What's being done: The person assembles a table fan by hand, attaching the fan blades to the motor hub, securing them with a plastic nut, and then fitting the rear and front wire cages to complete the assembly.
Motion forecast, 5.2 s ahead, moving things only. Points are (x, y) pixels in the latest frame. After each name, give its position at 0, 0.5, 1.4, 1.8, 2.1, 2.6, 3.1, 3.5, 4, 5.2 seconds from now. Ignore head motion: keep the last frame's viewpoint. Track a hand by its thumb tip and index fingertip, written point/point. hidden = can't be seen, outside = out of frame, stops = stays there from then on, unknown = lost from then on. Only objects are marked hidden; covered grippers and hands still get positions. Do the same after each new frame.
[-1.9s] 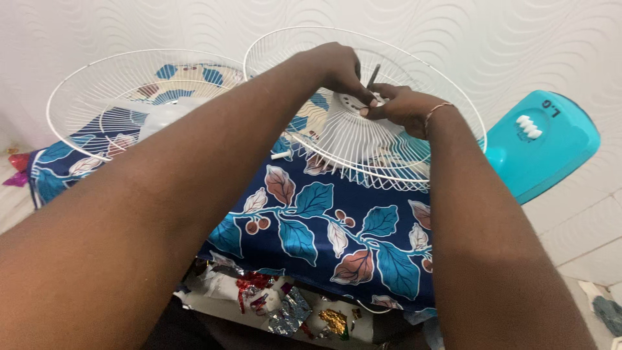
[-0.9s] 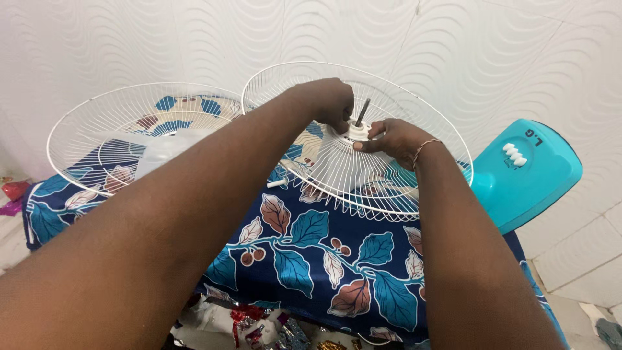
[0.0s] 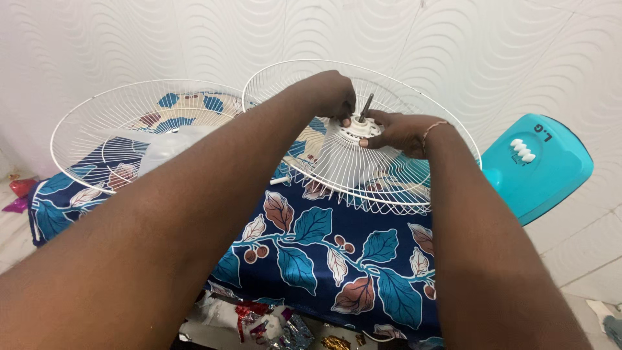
white plastic guard lock nut: (362, 124) (367, 123) (364, 126) (363, 123) (364, 122) (363, 122) (360, 121) (359, 118) (348, 125) (348, 125)
left hand: (343, 123)/(350, 112) (360, 135)/(342, 113) (350, 135)/(354, 94) (349, 127)/(344, 117) (347, 123)/(349, 113) (346, 120)/(348, 114) (343, 118)/(346, 113) (339, 118)/(348, 111) (299, 92)/(302, 83) (163, 169)/(192, 145)
right hand: (360, 144)/(365, 113) (359, 142)/(371, 129) (360, 144)/(374, 127) (363, 142)/(375, 130) (365, 140)/(373, 132) (362, 141)/(370, 112) (361, 141)/(367, 116) (363, 140)/(368, 117) (403, 106)/(404, 100) (228, 182)/(230, 165)

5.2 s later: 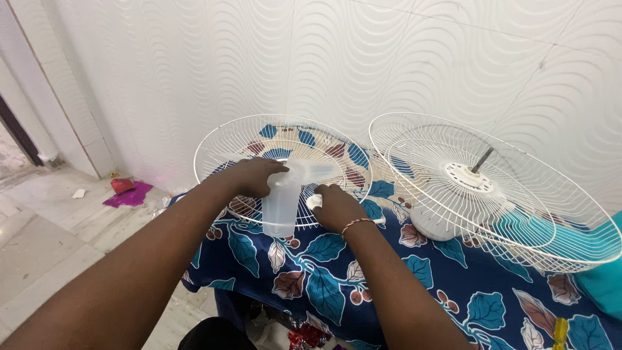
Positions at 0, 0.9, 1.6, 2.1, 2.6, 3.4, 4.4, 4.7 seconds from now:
left hand: (260, 190)/(285, 171) (290, 175)/(297, 167) (449, 181)/(449, 162) (433, 186)/(446, 170) (430, 189)/(441, 169) (436, 189)/(432, 172) (464, 186)/(436, 169) (461, 188)/(434, 168)
right hand: (316, 209)/(317, 192) (395, 114)/(388, 109) (457, 185)/(478, 174) (459, 186)/(465, 170) (463, 187)/(465, 168) (455, 183)/(471, 171) (457, 182)/(475, 175) (456, 182)/(479, 178)

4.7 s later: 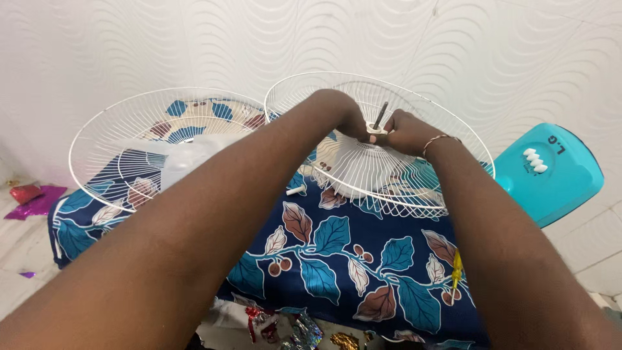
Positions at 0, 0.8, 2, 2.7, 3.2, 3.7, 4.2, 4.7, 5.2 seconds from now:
translucent plastic fan blade: (191, 155) hidden (182, 148) (139, 76) (318, 68) (387, 82) (389, 91) (382, 110) (375, 100)
left hand: (374, 147)/(353, 130) (327, 102)/(324, 91) (158, 160)/(163, 139) (130, 69)/(146, 39) (283, 53)/(308, 40) (365, 91)/(368, 81) (370, 94)/(374, 87) (361, 103)/(380, 97) (352, 104)/(357, 87)
right hand: (370, 141)/(392, 134) (350, 64)/(369, 62) (196, 162)/(210, 133) (169, 62)/(164, 62) (361, 68)/(338, 41) (404, 99)/(404, 86) (409, 102)/(410, 92) (408, 115)/(397, 97) (395, 118)/(398, 109)

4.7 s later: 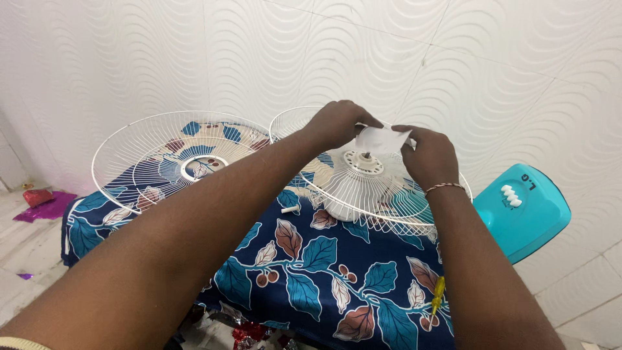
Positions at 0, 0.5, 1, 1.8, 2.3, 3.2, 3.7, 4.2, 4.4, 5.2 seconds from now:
translucent plastic fan blade: (380, 137) (375, 129) (380, 120) (382, 118) (382, 120) (378, 126) (376, 128) (373, 132) (369, 131) (370, 140)
left hand: (362, 130)/(379, 126) (355, 130)/(360, 117) (361, 125)/(367, 89) (357, 115)/(361, 111) (352, 114)/(357, 111) (315, 35)/(321, 33) (347, 132)/(368, 122) (349, 134)/(360, 131) (342, 129)/(356, 128) (362, 138)/(361, 130)
right hand: (403, 143)/(394, 128) (392, 146)/(395, 138) (404, 140)/(405, 128) (397, 141)/(399, 130) (390, 142)/(395, 125) (385, 145)/(382, 119) (374, 149)/(385, 112) (396, 137)/(382, 122) (395, 143)/(384, 122) (380, 137)/(380, 130)

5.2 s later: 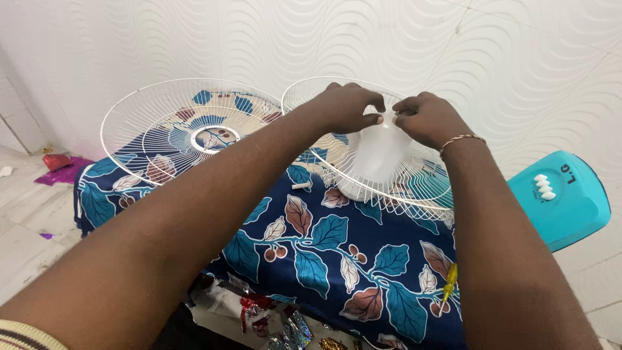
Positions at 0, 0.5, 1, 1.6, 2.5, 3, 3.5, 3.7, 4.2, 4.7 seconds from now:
white plastic blade cap nut: hidden hidden (247, 166) (247, 164) (219, 86) (300, 53) (393, 103) (395, 100) (399, 102) (394, 111)
left hand: (377, 120)/(377, 111) (345, 80)/(344, 78) (247, 131)/(233, 108) (244, 172)/(253, 155) (222, 86)/(212, 80) (300, 58)/(286, 44) (385, 103)/(387, 86) (388, 102)/(389, 88) (394, 110)/(395, 94) (390, 126)/(387, 107)
right hand: (397, 120)/(398, 112) (385, 116)/(399, 111) (388, 115)/(404, 109) (384, 112)/(401, 105) (386, 110)/(402, 105) (382, 115)/(393, 109) (376, 116)/(392, 109) (376, 122)/(396, 106) (390, 120)/(403, 117) (394, 116)/(400, 115)

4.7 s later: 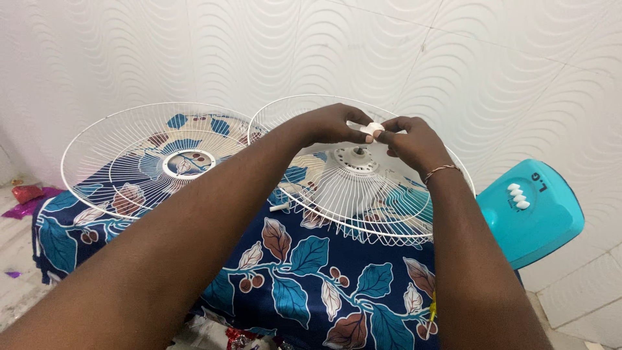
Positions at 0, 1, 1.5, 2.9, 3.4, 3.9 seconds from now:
left hand: (370, 144)/(368, 124) (367, 145)/(366, 123) stops
right hand: (373, 134)/(380, 133) (377, 132)/(375, 127) (382, 122)/(378, 129) (382, 124)/(371, 121) (378, 127)/(369, 116) (369, 135)/(378, 110)

